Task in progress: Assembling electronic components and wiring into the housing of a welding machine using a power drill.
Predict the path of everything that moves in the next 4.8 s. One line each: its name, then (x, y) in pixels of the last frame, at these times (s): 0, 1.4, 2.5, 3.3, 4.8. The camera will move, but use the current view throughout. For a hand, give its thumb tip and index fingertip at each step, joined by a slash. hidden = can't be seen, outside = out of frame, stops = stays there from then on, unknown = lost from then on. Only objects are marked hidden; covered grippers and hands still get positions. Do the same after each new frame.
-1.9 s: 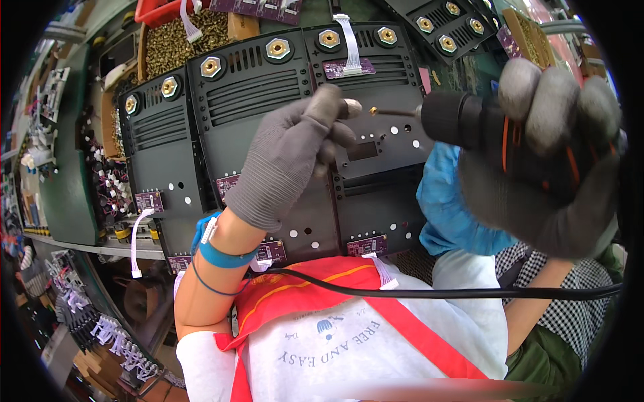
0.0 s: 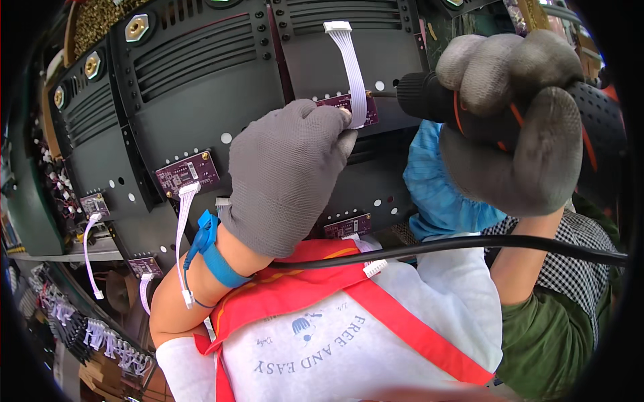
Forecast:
black and orange power drill: (523, 119) outside (209, 261) hidden hidden
purple circuit board with ribbon cable: (348, 109) (331, 107) (331, 107) (331, 107) hidden
left hand: (343, 136)/(335, 125) (259, 106)/(303, 131) (322, 164)/(344, 142) (253, 352)/(279, 342) (54, 166)/(49, 170)

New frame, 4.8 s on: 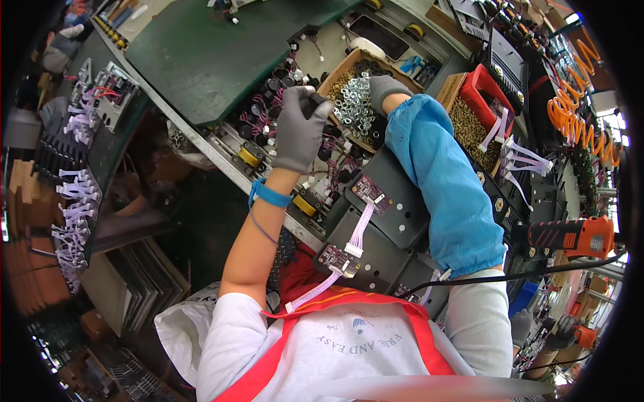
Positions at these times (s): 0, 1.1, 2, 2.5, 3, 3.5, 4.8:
black welder front panel with white label: (397, 196) (397, 196) (397, 196) (401, 186) (370, 218) (368, 222) (374, 208)
black potentiometer with wires: (315, 99) (353, 222) (353, 280) (321, 210) (332, 209) (346, 208) (344, 200)
left hand: (335, 108)/(318, 95) (349, 242)/(360, 212) (347, 291)/(366, 272) (318, 214)/(329, 203) (333, 222)/(347, 216) (310, 214)/(339, 212) (338, 207)/(348, 210)
right hand: (378, 95)/(377, 91) (370, 229)/(368, 216) (389, 262)/(369, 245) (394, 153)/(398, 128) (417, 258)/(415, 253) (401, 250)/(408, 228) (400, 100)/(397, 90)

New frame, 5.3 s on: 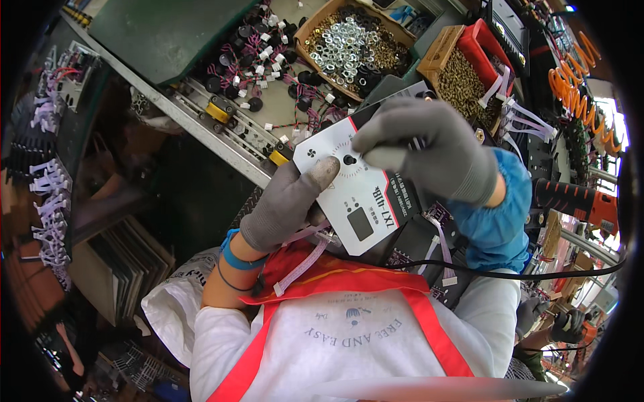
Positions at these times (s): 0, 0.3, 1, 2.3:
black welder front panel with white label: (367, 181) (375, 185) (365, 198) (371, 202)
black potentiometer with wires: (348, 160) (354, 167) (361, 174) hidden
left hand: (334, 161)/(346, 160) (345, 173)/(352, 156) (343, 178)/(355, 189) (340, 175)/(351, 177)
right hand: (377, 159)/(364, 145) (371, 147)/(358, 124) (374, 185)/(361, 159) (368, 182)/(369, 173)

